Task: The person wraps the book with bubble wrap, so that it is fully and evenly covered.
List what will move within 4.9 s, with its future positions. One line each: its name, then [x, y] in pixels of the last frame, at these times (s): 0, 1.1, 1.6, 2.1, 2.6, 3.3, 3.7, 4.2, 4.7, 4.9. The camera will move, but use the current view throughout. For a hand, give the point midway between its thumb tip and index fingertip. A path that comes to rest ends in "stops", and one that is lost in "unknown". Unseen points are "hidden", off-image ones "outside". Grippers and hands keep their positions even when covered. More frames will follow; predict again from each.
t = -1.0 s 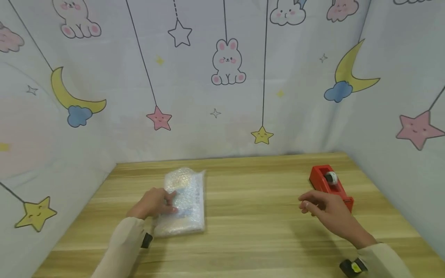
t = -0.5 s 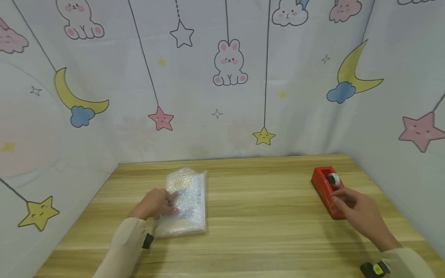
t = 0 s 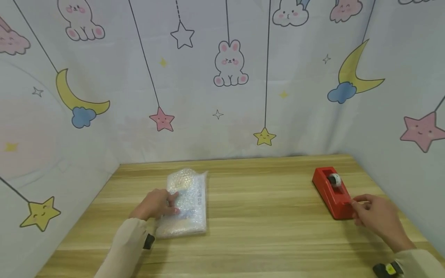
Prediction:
strip of clear tape: hidden [344, 175] [347, 165] [358, 189] [356, 210] [361, 232] [353, 208] [304, 204] [260, 187] [242, 185]
right hand: [346, 198] [339, 172] [344, 154] [361, 196] [361, 224] [365, 223] [352, 213] [300, 202] [259, 187] [241, 186]

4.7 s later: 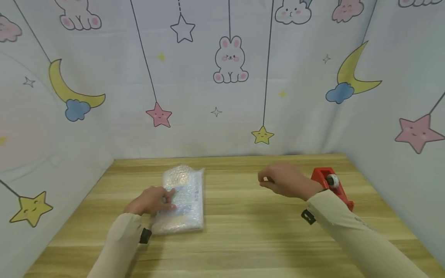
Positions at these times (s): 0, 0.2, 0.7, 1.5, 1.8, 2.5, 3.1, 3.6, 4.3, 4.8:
strip of clear tape: [258, 185] [240, 182] [200, 189] [172, 191] [168, 189] [180, 194] [183, 193] [184, 193] hidden hidden
left hand: [168, 207] [169, 208] [167, 207] [169, 208] [169, 208] [170, 204] [176, 201] stops
right hand: [258, 185] [239, 183] [201, 188] [172, 187] [168, 187] [183, 194] [184, 188] [193, 181] [178, 200] [180, 203]

